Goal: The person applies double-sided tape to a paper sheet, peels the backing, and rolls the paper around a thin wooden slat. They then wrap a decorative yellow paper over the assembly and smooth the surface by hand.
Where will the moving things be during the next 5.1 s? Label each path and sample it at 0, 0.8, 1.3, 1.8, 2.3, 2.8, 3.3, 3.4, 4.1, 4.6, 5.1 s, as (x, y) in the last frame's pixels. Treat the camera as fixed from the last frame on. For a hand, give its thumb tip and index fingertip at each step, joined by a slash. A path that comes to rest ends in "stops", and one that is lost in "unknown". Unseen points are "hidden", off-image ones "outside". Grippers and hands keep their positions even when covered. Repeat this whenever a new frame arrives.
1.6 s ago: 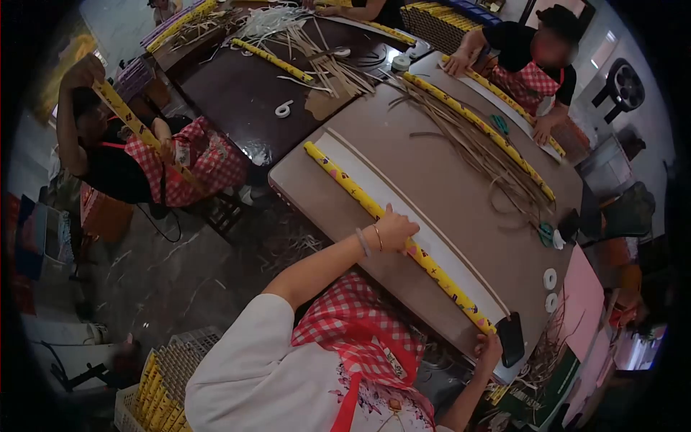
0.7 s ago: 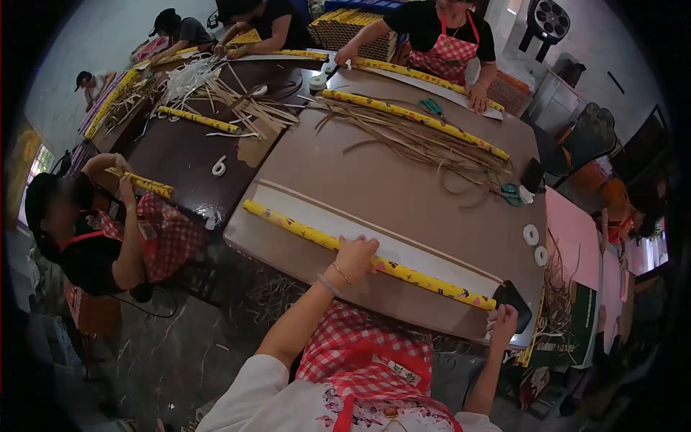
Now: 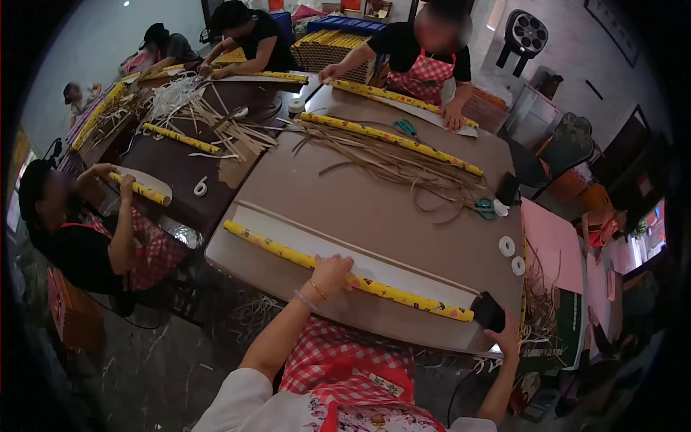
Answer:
black smartphone: (488, 312) (502, 285) stops
right hand: (483, 334)/(506, 305) (508, 316)/(508, 312) stops

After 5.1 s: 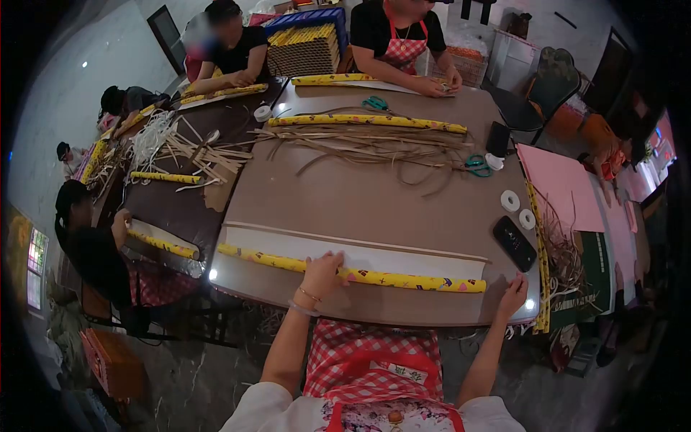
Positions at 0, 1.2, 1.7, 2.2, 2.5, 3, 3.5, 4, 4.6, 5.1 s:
yellow patterned paper roll: (347, 274) (366, 276) (400, 280) (399, 280) (400, 279) (411, 290) (420, 296) (416, 294) (413, 291) (419, 290)
left hand: (347, 283)/(339, 266) (349, 283)/(347, 259) (348, 282)/(343, 268) (345, 281)/(346, 266) (345, 277)/(349, 264) (358, 292)/(360, 276) (360, 296)/(362, 283) (360, 295)/(363, 282) (357, 290)/(359, 273) (374, 289)/(369, 265)
right hand: (519, 277)/(517, 274) (499, 295)/(503, 291) (423, 295)/(425, 286) (425, 292)/(427, 282) (425, 291)/(427, 280) (441, 300)/(442, 289) (448, 304)/(450, 295) (447, 304)/(449, 294) (444, 299)/(446, 285) (437, 299)/(445, 277)

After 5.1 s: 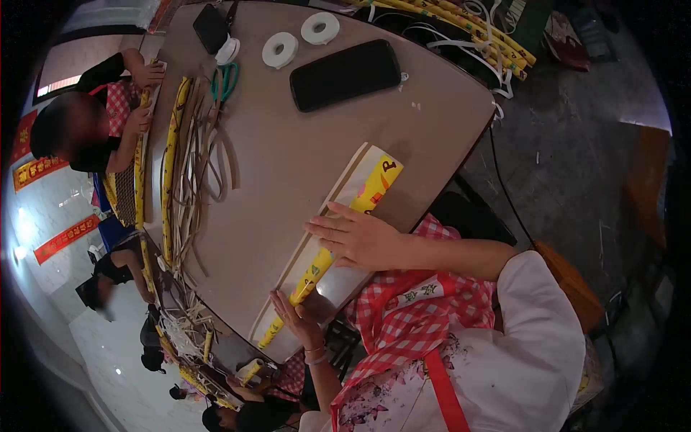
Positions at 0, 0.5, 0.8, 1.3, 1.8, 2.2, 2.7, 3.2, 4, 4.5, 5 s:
yellow patterned paper roll: (324, 260) (320, 258) (320, 258) (317, 255) (315, 252) (314, 250) (311, 250) (309, 244) (313, 247) (295, 253) (269, 291)
left hand: (300, 305)/(278, 291) (295, 303)/(272, 288) (292, 302)/(270, 287) (286, 301)/(267, 283) (282, 296)/(265, 280) (279, 294)/(263, 278) (273, 289)/(259, 274) unknown

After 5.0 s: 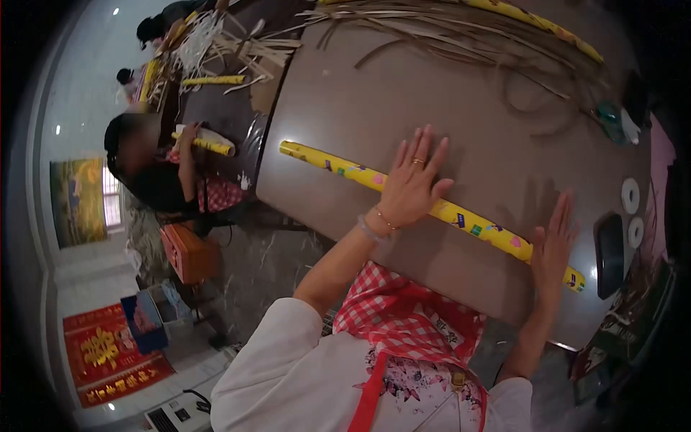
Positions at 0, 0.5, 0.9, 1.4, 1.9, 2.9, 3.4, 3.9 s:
yellow patterned paper roll: (437, 208) (433, 177) (439, 168) (457, 170) (471, 189) (455, 174) (453, 166) (440, 168)
left hand: (447, 181)/(441, 139) (466, 153)/(456, 122) (471, 129)/(458, 110) (465, 122)/(459, 111) (466, 123)/(459, 106) (464, 118)/(459, 106) (539, 239)/(548, 200) (363, 138)/(348, 109)
right hand: (533, 227)/(559, 193) (558, 208)/(567, 185) (499, 267)/(500, 253) (491, 263)/(492, 256) (480, 249)/(491, 233) (570, 261)/(593, 248) (569, 257)/(592, 242) unknown

